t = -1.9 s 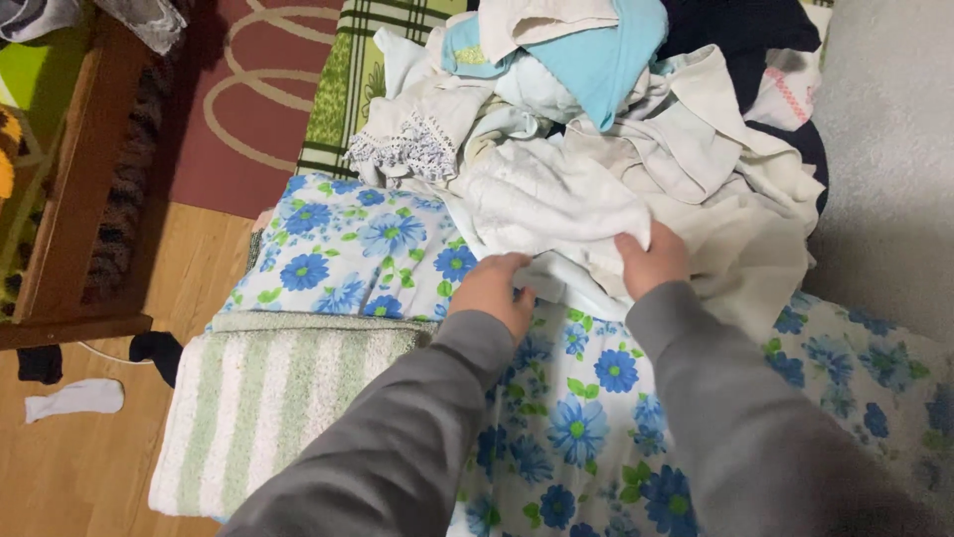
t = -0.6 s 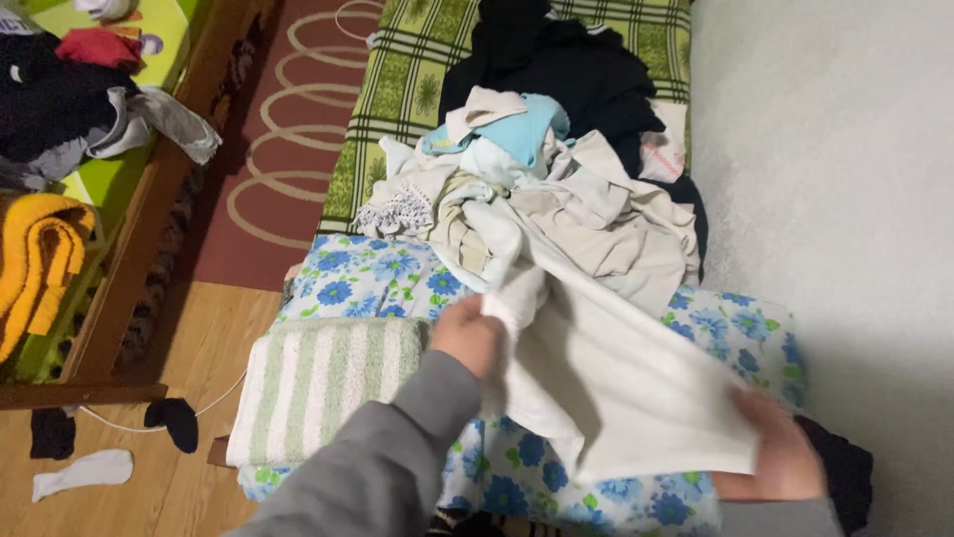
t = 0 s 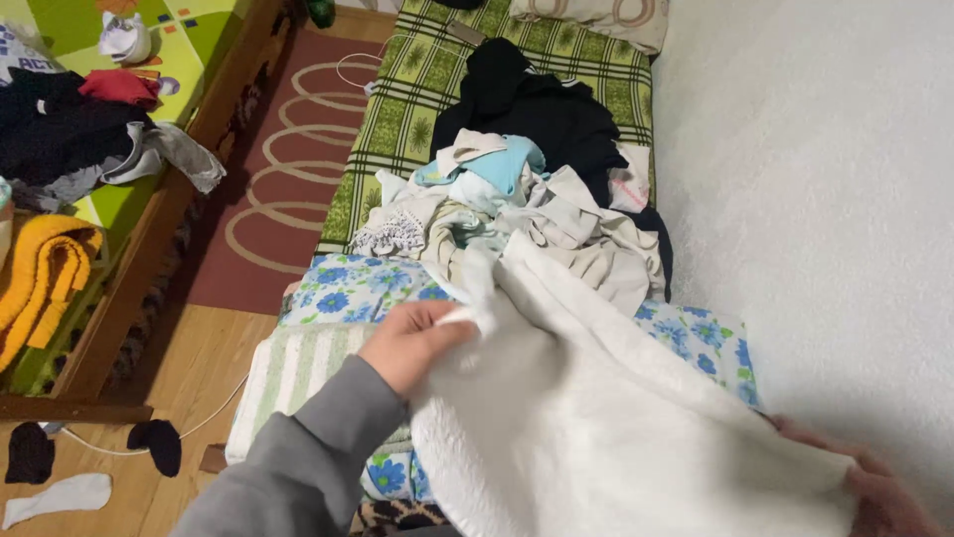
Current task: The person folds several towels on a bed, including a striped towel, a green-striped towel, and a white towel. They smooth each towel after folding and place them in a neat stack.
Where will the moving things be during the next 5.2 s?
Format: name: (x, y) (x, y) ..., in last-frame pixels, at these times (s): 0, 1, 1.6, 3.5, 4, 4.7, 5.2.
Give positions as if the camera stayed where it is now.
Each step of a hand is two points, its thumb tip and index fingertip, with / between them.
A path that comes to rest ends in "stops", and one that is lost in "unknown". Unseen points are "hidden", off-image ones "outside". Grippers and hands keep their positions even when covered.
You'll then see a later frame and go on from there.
white terry towel: (596, 418) (526, 379) (537, 387) (503, 372) (495, 326) (513, 344) (520, 294)
left hand: (472, 327)/(479, 335) (483, 415)/(482, 387) (463, 389)/(454, 381) (154, 168)/(161, 141) (26, 142)/(18, 100) (62, 71)/(82, 88) (420, 170)/(441, 163)
right hand: (838, 480)/(799, 448) (553, 454)/(549, 439) (637, 413)/(638, 389) unknown

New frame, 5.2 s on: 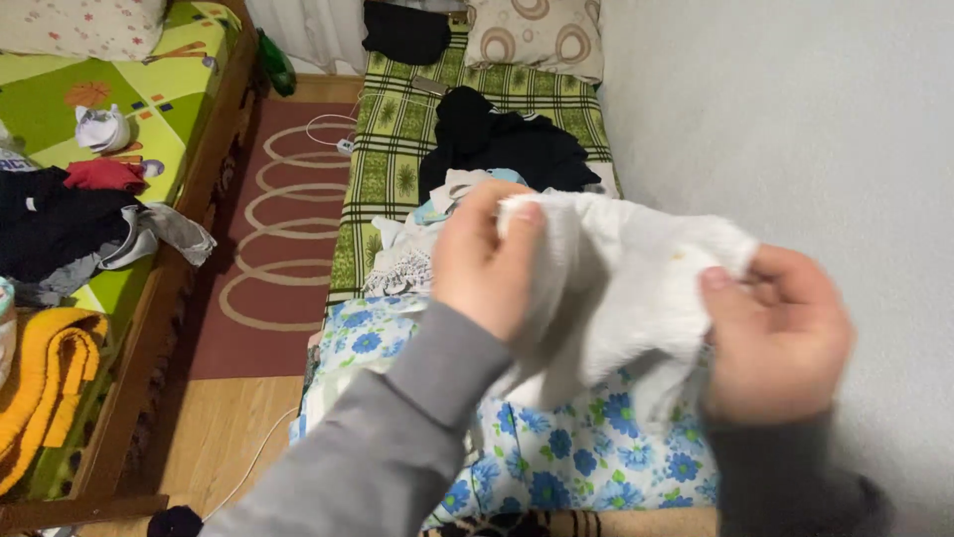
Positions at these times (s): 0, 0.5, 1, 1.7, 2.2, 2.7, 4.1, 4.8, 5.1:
white terry towel: (611, 291) (606, 363) (618, 300) (611, 313) (629, 351) (632, 337) (586, 431) (604, 436) (573, 393)
left hand: (528, 211)/(534, 204) (628, 256)/(621, 247) (608, 275)/(634, 258) (520, 250)/(526, 226) (494, 281)/(501, 260) (509, 346)/(522, 330) (520, 428)/(480, 426) (551, 408)/(523, 426) (494, 380)/(489, 386)
right hand: (706, 276)/(728, 255) (634, 275)/(637, 265) (640, 294)/(649, 221) (724, 323)/(730, 301) (777, 337)/(775, 276) (752, 372)/(749, 352) (636, 416)/(660, 412) (671, 434)/(665, 446) (675, 400)/(673, 402)

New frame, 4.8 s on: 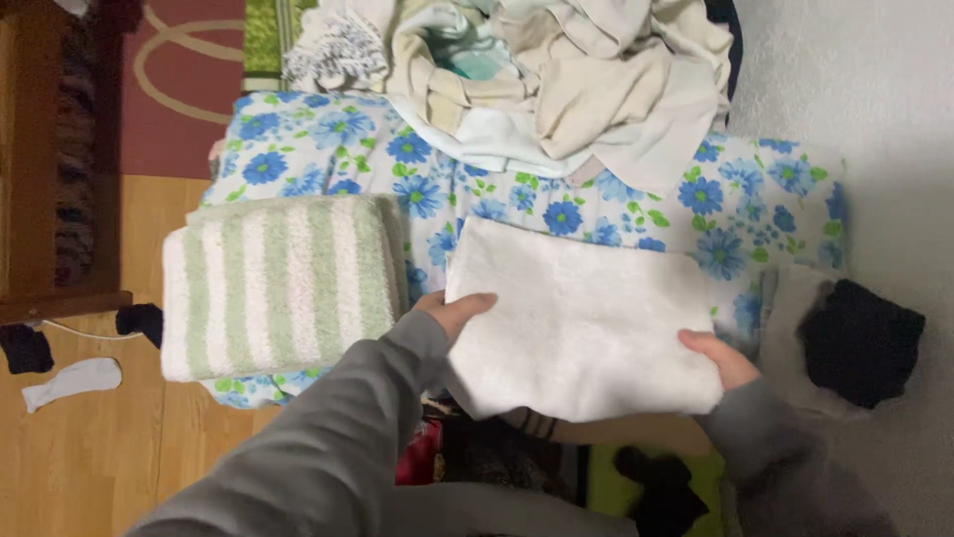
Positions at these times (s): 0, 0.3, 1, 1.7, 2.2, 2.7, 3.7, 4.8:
white terry towel: (581, 321) (552, 263) (313, 261) (311, 271) (300, 271) (281, 262) (300, 279) (244, 260)
left hand: (510, 292)/(476, 295) (419, 248)/(423, 247) (204, 311)/(209, 305) (188, 319)/(197, 327) (175, 320)/(149, 308) (279, 274)/(261, 227) (230, 293)/(201, 263) (541, 165)/(536, 134)
right hand: (673, 329)/(659, 336) (694, 284)/(690, 283) (392, 245)/(434, 230) (404, 254)/(427, 281) (404, 268)/(433, 241) (285, 268)/(302, 215) (400, 281)/(432, 232) (570, 128)/(553, 99)

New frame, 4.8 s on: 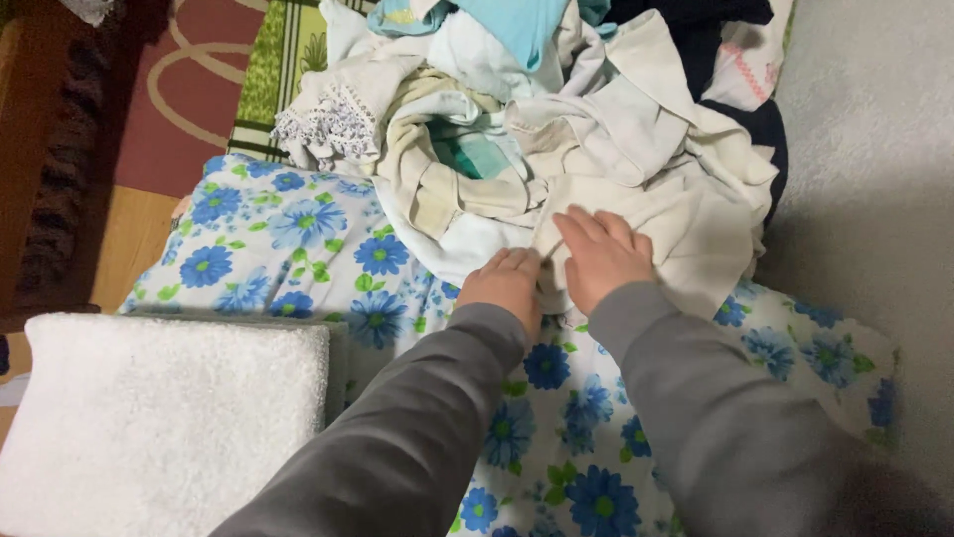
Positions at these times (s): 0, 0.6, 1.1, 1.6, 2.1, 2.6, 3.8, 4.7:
small cream towel: (626, 224) (631, 283) outside outside outside outside outside hidden
left hand: (535, 301)/(537, 258) (588, 365)/(602, 334) (545, 436)/(593, 399) outside outside outside (83, 528)/(99, 483) unknown
right hand: (577, 261)/(562, 222) (620, 348)/(606, 327) outside outside outside outside outside unknown

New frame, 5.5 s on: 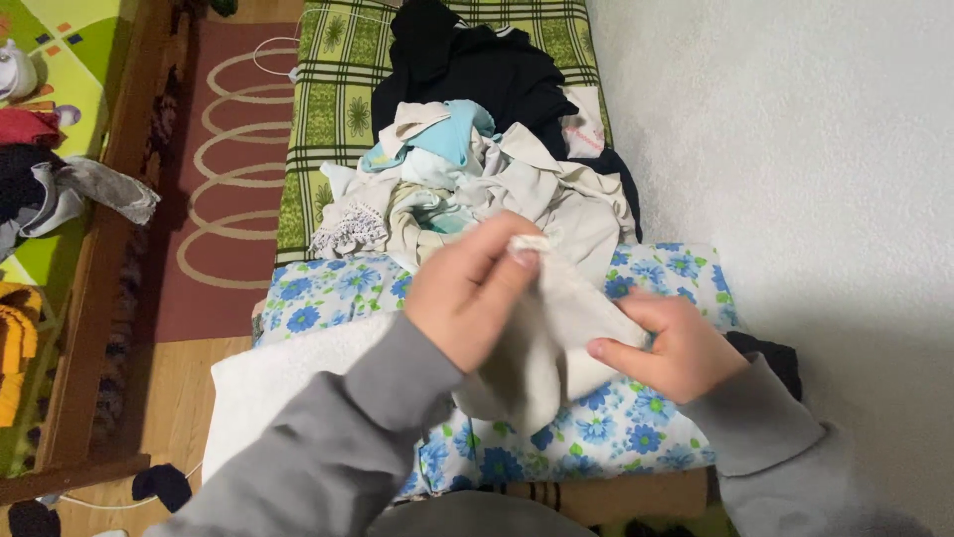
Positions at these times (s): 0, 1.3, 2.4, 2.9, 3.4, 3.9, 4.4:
small cream towel: (552, 328) (544, 353) (542, 328) (555, 304) (554, 310) (572, 325) (549, 414)
left hand: (526, 254)/(538, 254) (371, 198)/(379, 212) (392, 236)/(405, 240) (369, 249)/(381, 255) (377, 249)/(392, 253) (405, 345)/(421, 347) (421, 437)/(421, 436)
right hand: (597, 345)/(630, 351) (701, 399)/(738, 411) (749, 335)/(744, 320) (784, 313)/(753, 291) (780, 255)/(769, 252) (792, 346)/(789, 356) (706, 457)/(704, 463)

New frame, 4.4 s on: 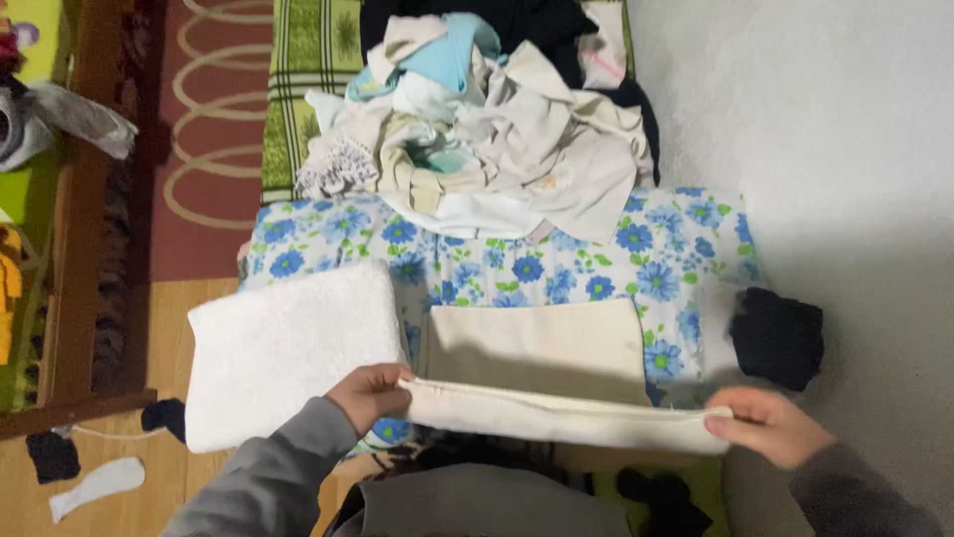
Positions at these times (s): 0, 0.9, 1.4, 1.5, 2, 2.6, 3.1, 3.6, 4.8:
small cream towel: (544, 373) (549, 358) (554, 366) (554, 363) (538, 336) (551, 329) (509, 322) (273, 233) (315, 328)
left hand: (409, 393)/(409, 393) (480, 328)/(486, 305) (515, 342)/(511, 315) (513, 344)/(503, 326) (477, 340)/(464, 333) (484, 306)/(477, 313) (441, 323)/(442, 318) (190, 289)/(192, 268) (237, 373)/(247, 363)
right hand: (708, 422)/(705, 427) (636, 360)/(667, 351) (591, 394)/(617, 403) (607, 382)/(635, 387) (608, 326)/(617, 326) (605, 331)/(608, 334) (577, 297)/(588, 298) (351, 240)/(364, 220) (392, 312)/(407, 307)

